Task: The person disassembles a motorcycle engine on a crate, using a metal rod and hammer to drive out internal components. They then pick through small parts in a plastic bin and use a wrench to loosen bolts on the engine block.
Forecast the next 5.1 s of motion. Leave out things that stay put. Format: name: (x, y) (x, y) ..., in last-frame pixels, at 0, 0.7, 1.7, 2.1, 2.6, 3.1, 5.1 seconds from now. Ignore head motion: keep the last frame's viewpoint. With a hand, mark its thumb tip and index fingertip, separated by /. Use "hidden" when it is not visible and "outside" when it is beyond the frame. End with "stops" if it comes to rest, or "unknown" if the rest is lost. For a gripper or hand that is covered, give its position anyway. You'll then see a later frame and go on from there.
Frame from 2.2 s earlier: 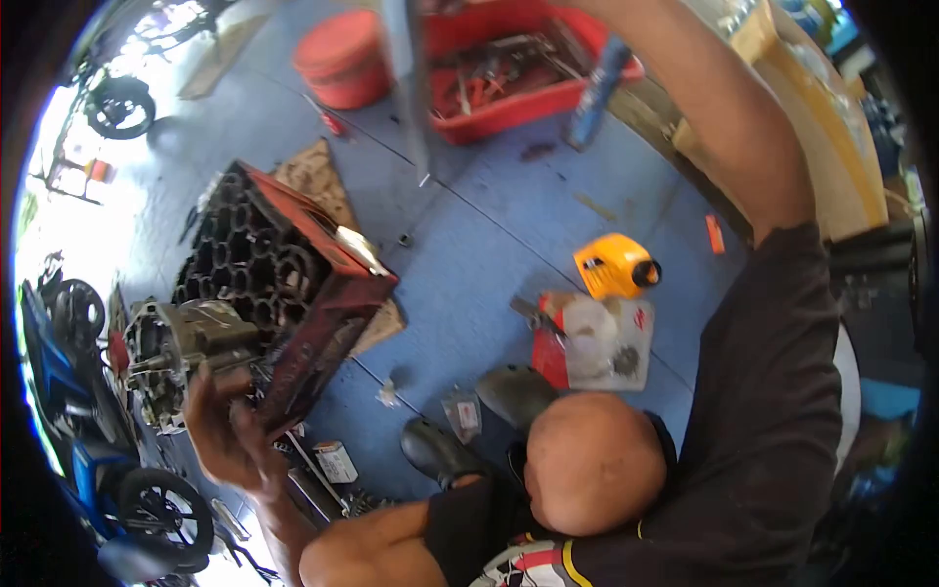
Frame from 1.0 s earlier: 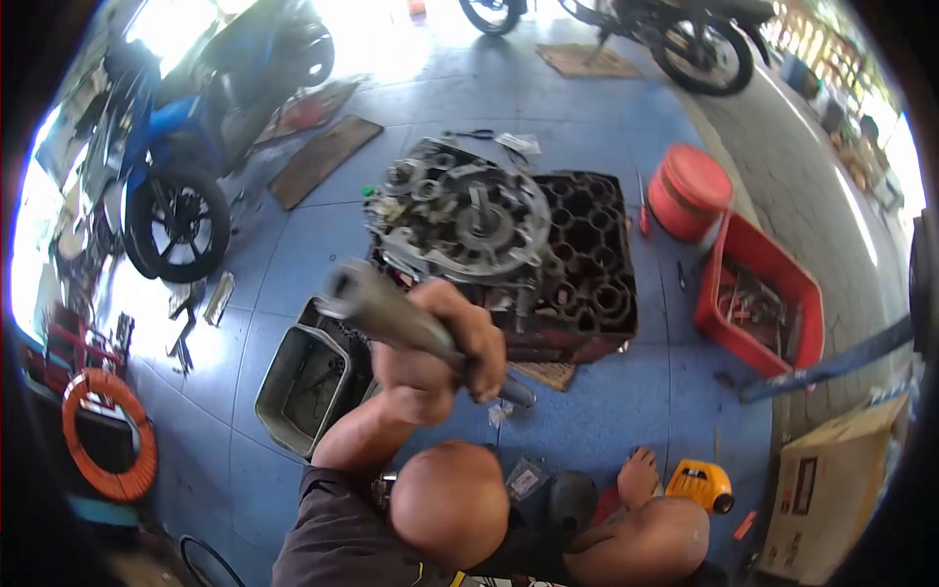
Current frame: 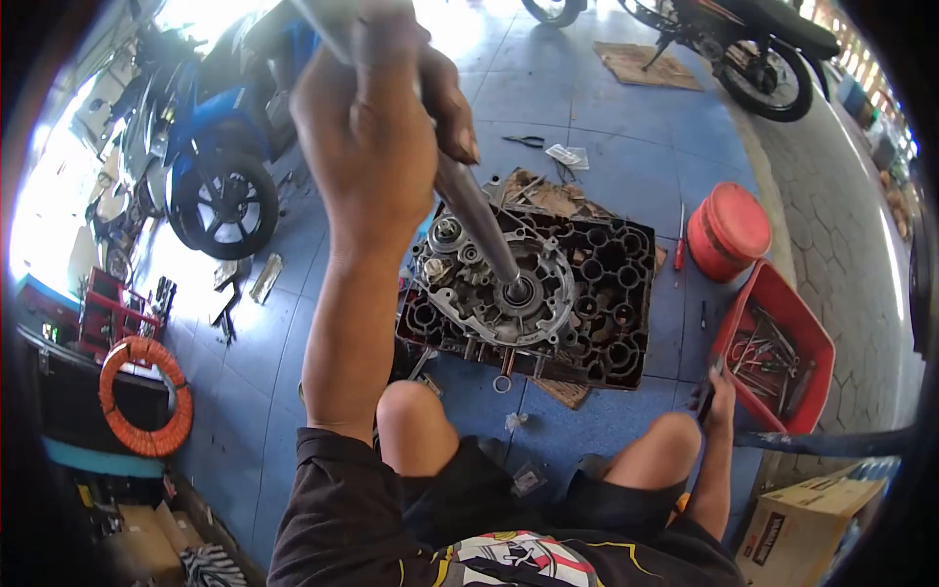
long steel tube: (448, 176) (505, 136) (538, 106) (504, 100) (524, 96) (534, 103) (509, 90)
dark steel hammer head: (704, 399) (754, 221) (487, 5) outside hidden outside hidden
left hand: outside/(423, 50) (557, 20)/(512, 83) (531, 70)/(520, 111) (505, 63)/(490, 109) (526, 65)/(513, 104) (532, 74)/(513, 111) (542, 88)/(520, 116)
right hand: (712, 371)/(708, 368) (769, 242)/(745, 184) outside outside unknown

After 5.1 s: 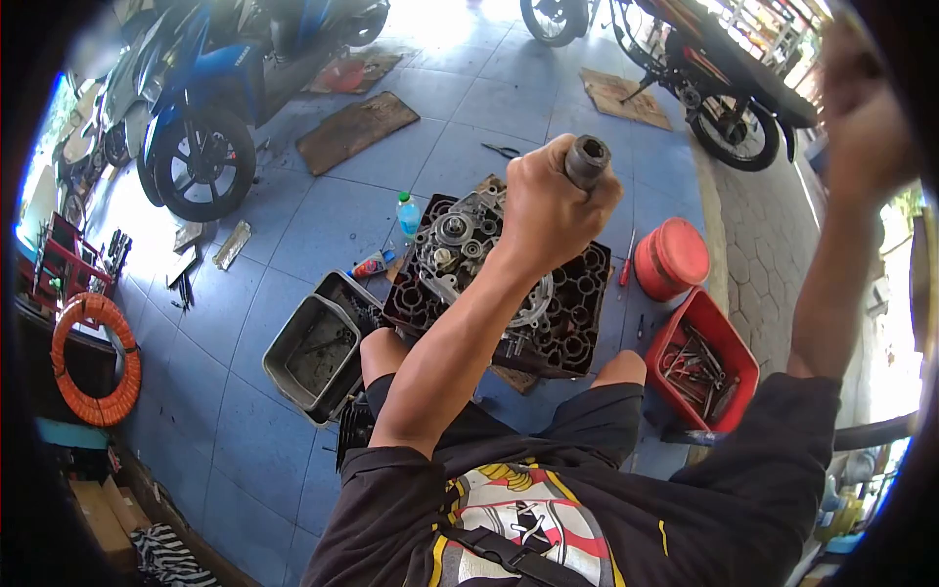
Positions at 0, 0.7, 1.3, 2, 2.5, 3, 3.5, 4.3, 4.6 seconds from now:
long steel tube: (582, 166) (369, 201) (384, 388) (434, 415) (441, 413) stops
dark steel hammer head: (851, 66) (665, 355) (593, 399) (589, 406) stops
grey engine crankcase with connecting rod: (478, 267) (478, 267) (478, 267) (482, 277) (484, 280) (480, 279) (476, 282) (493, 263) (504, 263)
right hand: (825, 56)/(831, 44) (662, 360)/(671, 359) (590, 411)/(601, 403) (504, 284)/(492, 264) (504, 280)/(498, 267) (484, 260)/(484, 266) (482, 274)/(497, 288) (550, 277)/(547, 239) (563, 268)/(560, 264)

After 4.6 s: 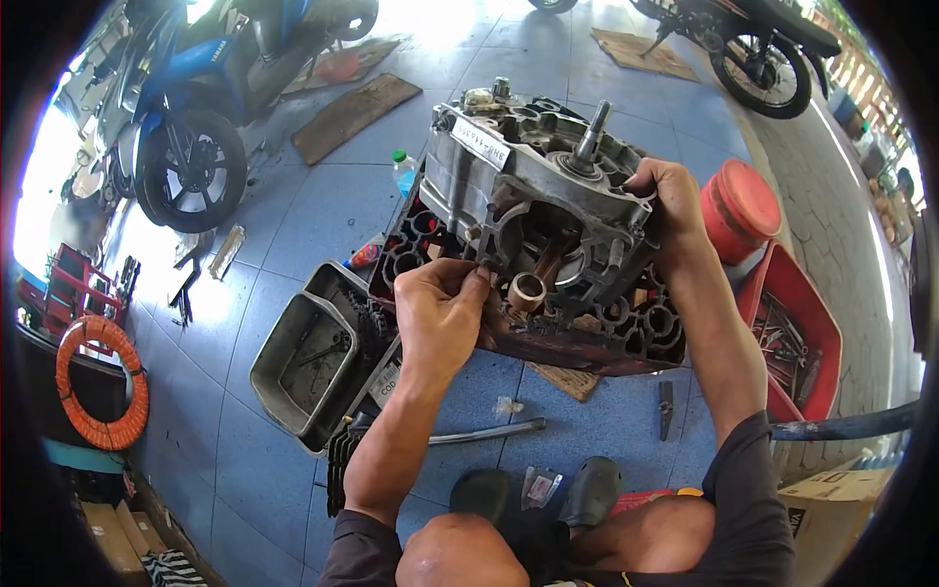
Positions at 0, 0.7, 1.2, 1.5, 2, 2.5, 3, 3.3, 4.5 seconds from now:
grey engine crankcase with connecting rod: (536, 191) (536, 184) (546, 239) (638, 228) (680, 242) (680, 242) (678, 238) (671, 237) (658, 232)
left hand: (484, 269)/(492, 276) (441, 253)/(448, 264) (475, 290)/(479, 300) (630, 263)/(608, 264) (588, 290)/(589, 263) (579, 306)/(584, 286) (587, 279)/(581, 273) (589, 274)/(576, 279) (582, 267)/(577, 279)
right hand: (632, 180)/(626, 174) (667, 204)/(649, 151) (656, 249)/(647, 242) (732, 279)/(715, 257) (682, 382)/(721, 361) (687, 372)/(718, 356) (679, 378)/(715, 359) (687, 368)/(722, 348) (701, 362)/(674, 356)

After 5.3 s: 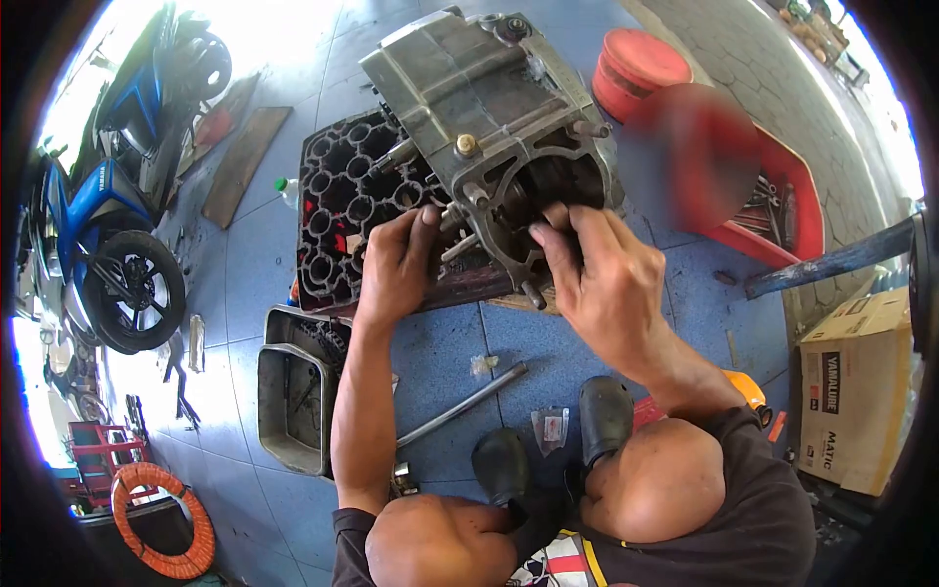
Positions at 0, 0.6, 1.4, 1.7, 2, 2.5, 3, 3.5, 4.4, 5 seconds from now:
left hand: (432, 210)/(436, 238) (447, 208)/(450, 238) (421, 196)/(444, 233) (451, 223)/(446, 211) (453, 221)/(446, 204) (441, 234)/(434, 219) (434, 235)/(430, 222) (431, 236)/(428, 223) (422, 237)/(422, 226) (430, 227)/(431, 219)
right hand: (547, 233)/(565, 230) (558, 246)/(577, 234) (551, 221)/(571, 217) (563, 230)/(585, 223) (565, 243)/(587, 236) (551, 228)/(576, 227) (548, 218)/(570, 213) (545, 236)/(569, 232) (540, 230)/(564, 232) (544, 269)/(574, 264)

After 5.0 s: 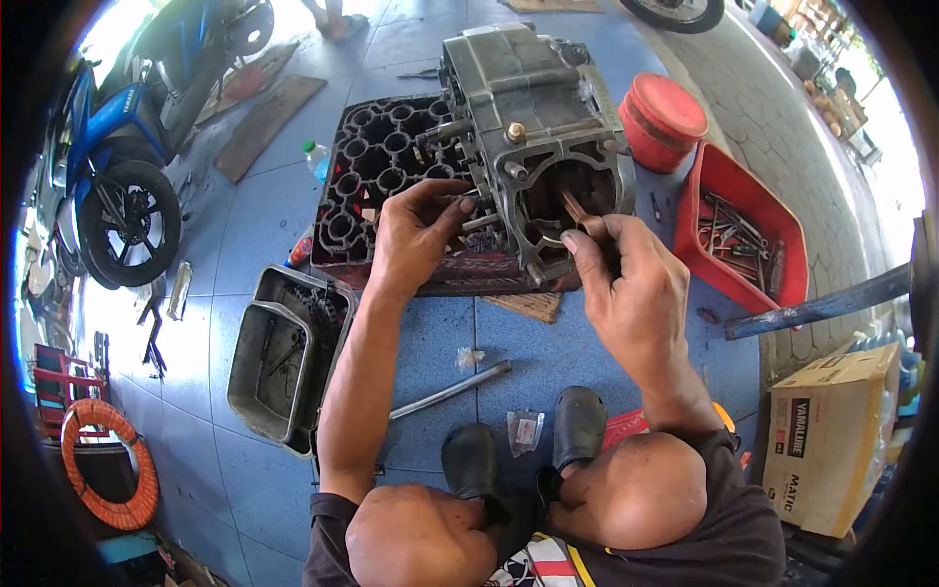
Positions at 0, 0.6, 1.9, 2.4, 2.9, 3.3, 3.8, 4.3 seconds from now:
left hand: (469, 197)/(469, 193) (484, 197)/(478, 210) (469, 175)/(472, 213) (471, 179)/(476, 214) (480, 222)/(456, 193) (552, 291)/(525, 229) (547, 291)/(552, 259) (545, 279)/(557, 255)
right hand: (574, 238)/(598, 239) (562, 218)/(584, 221) (571, 222)/(590, 224) (569, 204)/(588, 208) (579, 217)/(599, 218) (583, 219)/(599, 225) (595, 219)/(610, 227) (576, 195)/(588, 196)

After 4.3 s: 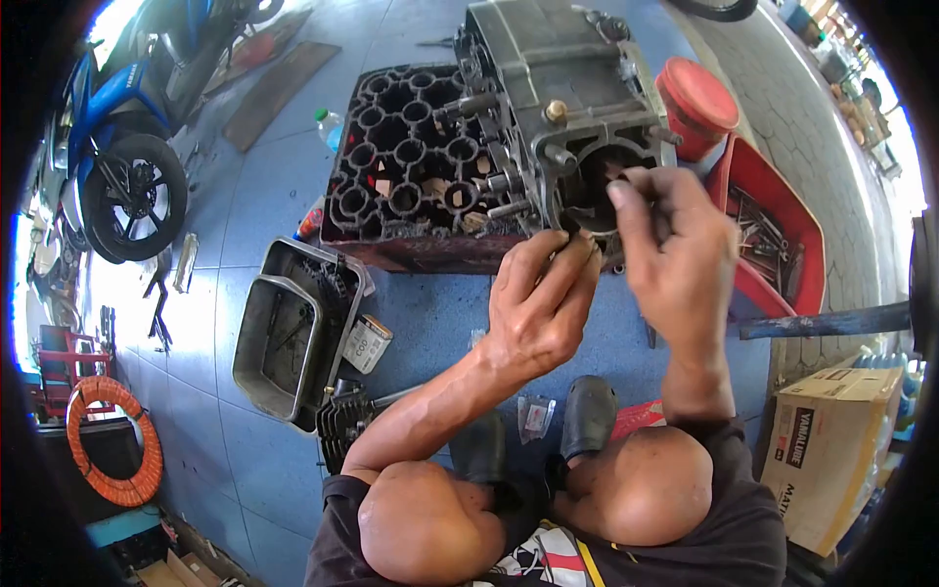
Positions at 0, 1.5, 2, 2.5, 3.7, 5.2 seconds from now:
grey engine crankcase with connecting rod: (565, 117) (565, 115) (568, 114) (604, 175) (581, 129) (584, 131)
left hand: (578, 277)/(595, 254) (580, 284)/(585, 256) (521, 343)/(536, 299) (787, 472)/(786, 460) (502, 182)/(497, 193) (497, 174)/(499, 192)
right hand: (625, 193)/(636, 194) (621, 173)/(604, 198) (615, 211)/(598, 219) (610, 246)/(599, 229) (617, 227)/(595, 226) (600, 274)/(627, 229)

